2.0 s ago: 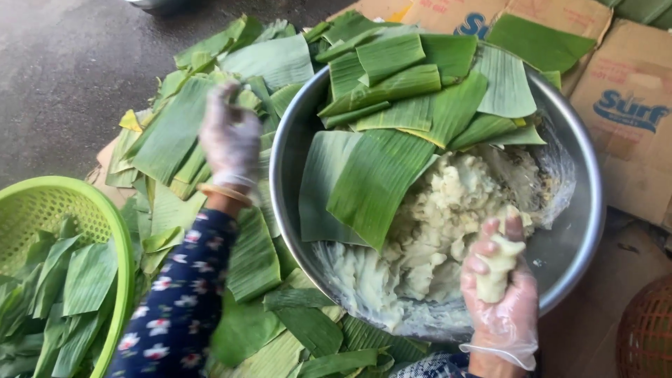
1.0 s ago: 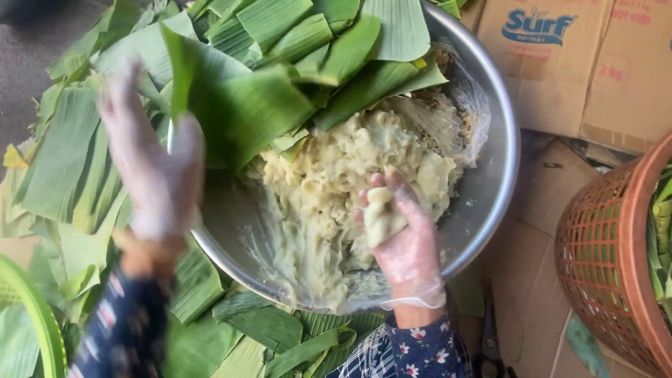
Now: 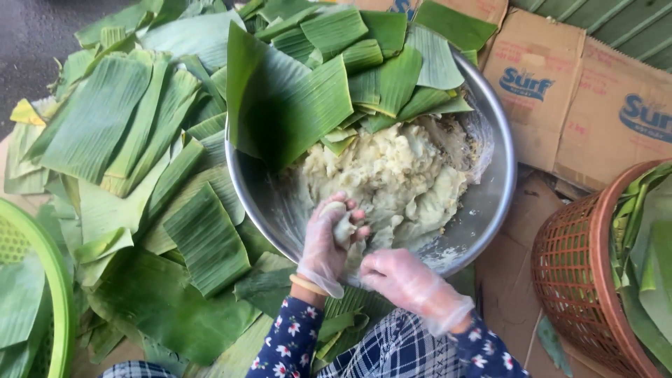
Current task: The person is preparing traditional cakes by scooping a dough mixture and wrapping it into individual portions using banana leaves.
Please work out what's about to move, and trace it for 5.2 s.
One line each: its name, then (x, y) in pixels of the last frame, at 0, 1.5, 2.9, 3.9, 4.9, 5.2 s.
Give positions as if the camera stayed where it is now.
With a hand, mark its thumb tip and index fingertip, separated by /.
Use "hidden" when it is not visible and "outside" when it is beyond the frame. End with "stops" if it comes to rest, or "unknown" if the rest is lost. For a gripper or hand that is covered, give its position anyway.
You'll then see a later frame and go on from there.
first lump of white dough: (338, 223) (351, 232) (350, 204) (345, 211) (317, 203) (347, 199)
left hand: (342, 207)/(341, 194) (354, 218)/(352, 209) (327, 193)/(344, 180) (336, 200)/(334, 175) (326, 189)/(316, 181) (310, 188)/(315, 175)
right hand: (365, 281)/(366, 280) (476, 79)/(467, 83) (355, 213)/(353, 185) (349, 202)/(370, 161) (337, 220)/(336, 211) (334, 199)/(338, 171)

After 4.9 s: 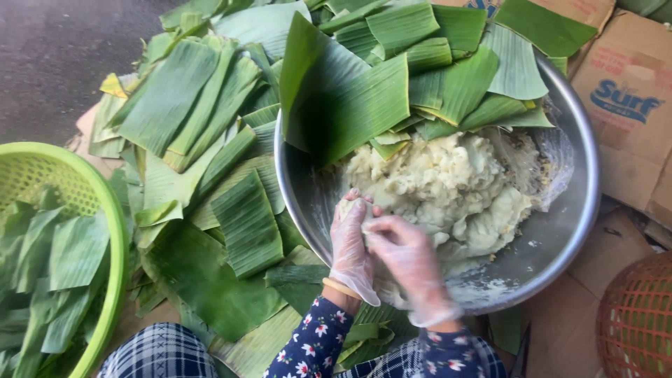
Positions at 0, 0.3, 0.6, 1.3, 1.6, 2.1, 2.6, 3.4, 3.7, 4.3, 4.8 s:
first lump of white dough: (352, 215) (383, 217) (372, 220) (257, 259) (252, 270) (246, 282) (231, 288) (248, 286) (227, 288) (237, 288) (236, 286)
dark green ribbed banana leaf piece: (247, 224) (247, 224) (229, 214) (257, 272) (249, 274) (277, 286) (277, 287) (244, 266) (261, 276) stops
left hand: (362, 202)/(353, 191) (346, 201)/(352, 187) (268, 191)/(268, 176) (228, 267)/(249, 258) (228, 270)/(252, 264) (221, 263)/(242, 266) (208, 263)/(231, 275) (222, 267)/(242, 267) (196, 264)/(219, 271) (210, 268)/(224, 270) (207, 268)/(225, 271)
right hand: (370, 235)/(369, 226) (369, 217)/(377, 187) (377, 214)/(378, 190) (263, 271)/(255, 236) (243, 294)/(234, 259) (271, 299)/(243, 266) (284, 287)/(279, 275) (260, 299)/(244, 258) (293, 263)/(287, 245) (352, 247)/(343, 229) (362, 261)/(361, 260)

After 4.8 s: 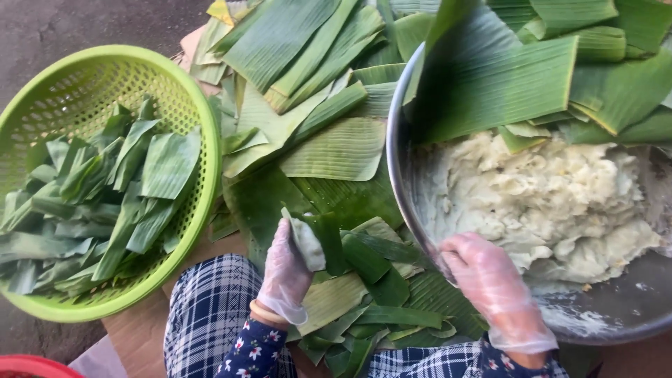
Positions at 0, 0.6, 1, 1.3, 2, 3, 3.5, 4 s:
first lump of white dough: (307, 244) (310, 248) (319, 247) (320, 249) (324, 253) hidden hidden hidden
dark green ribbed banana leaf piece: (327, 242) (333, 245) (341, 246) (340, 249) (350, 249) (342, 251) (338, 261) hidden
left hand: (283, 218)/(299, 225) (289, 220)/(303, 229) (296, 219)/(313, 226) (299, 220)/(314, 230) (300, 224)/(333, 228) (327, 227)/(338, 235) (306, 225)/(321, 244) (135, 234)/(123, 225)
right hand: (443, 257)/(442, 257) (452, 270)/(444, 249) (448, 286)/(450, 269) (434, 275)/(432, 262) (336, 260)/(356, 211) (346, 256)/(340, 249) (339, 272)/(346, 250) (451, 253)/(449, 221)

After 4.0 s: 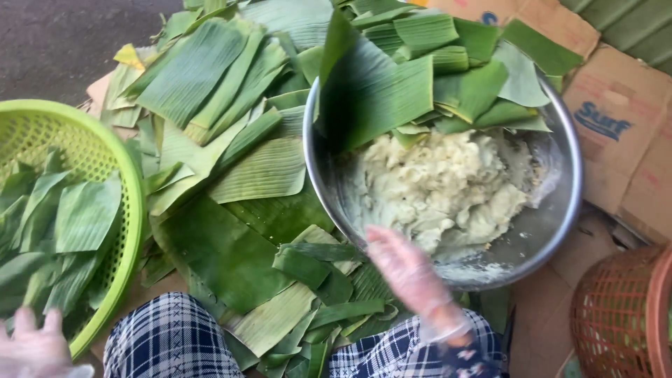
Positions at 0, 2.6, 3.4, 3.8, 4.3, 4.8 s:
bright green rectangular banana leaf piece: (386, 104) (386, 104) (386, 104) (386, 104) (288, 77) (214, 272)
right hand: (368, 254)/(362, 227) (388, 242)/(394, 208) (436, 186)/(409, 211) (452, 184)/(463, 152) (435, 180)/(431, 162) (394, 242)/(400, 216)

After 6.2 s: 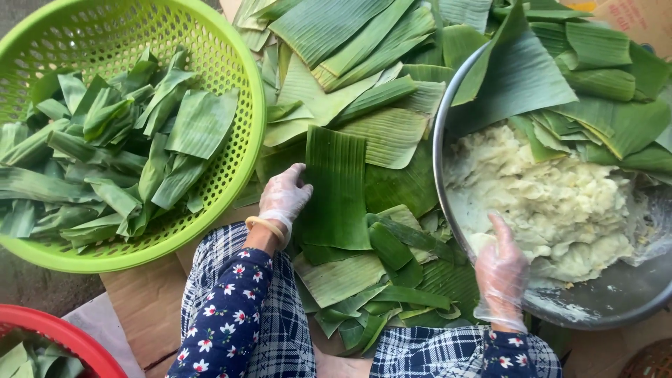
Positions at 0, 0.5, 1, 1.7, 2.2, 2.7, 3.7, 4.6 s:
bright green rectangular banana leaf piece: (336, 189) (369, 216) (368, 224) (377, 214) stops
second lump of white dough: (482, 245) (469, 231) (492, 251) (371, 234) (381, 239) (380, 228) (377, 234) (373, 228)
left hand: (309, 186)/(305, 166) (342, 209)/(338, 195) (357, 227)/(366, 216) (373, 214)/(382, 210) (384, 224)/(386, 216) (392, 225)/(392, 210) (368, 233)/(370, 217) (364, 227)/(353, 219)
right hand: (491, 245)/(485, 214) (456, 231)/(462, 233) (474, 254)/(487, 233) (373, 236)/(379, 213) (384, 242)/(385, 222) (383, 242)/(383, 222) (383, 240)/(388, 224) (524, 258)/(528, 237)

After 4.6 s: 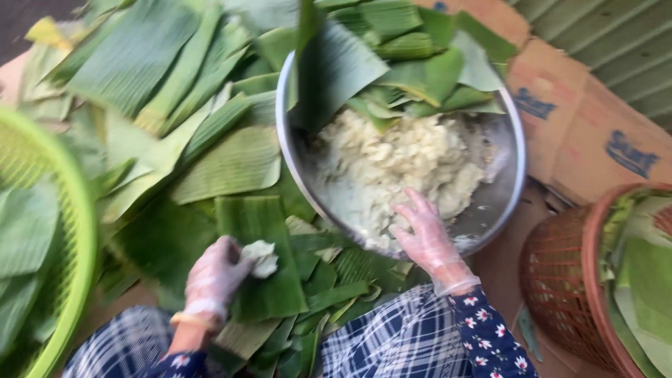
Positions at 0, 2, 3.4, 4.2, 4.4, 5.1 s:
second lump of white dough: (259, 258) (260, 277) (262, 268) (260, 264) (258, 263) hidden
left hand: (249, 263)/(235, 259) (247, 272)/(243, 276) (253, 262)/(251, 254) (250, 266)/(250, 264) (237, 267)/(243, 263) (190, 237)/(195, 223)
right hand: (396, 226)/(393, 207) (467, 130)/(474, 133) unknown

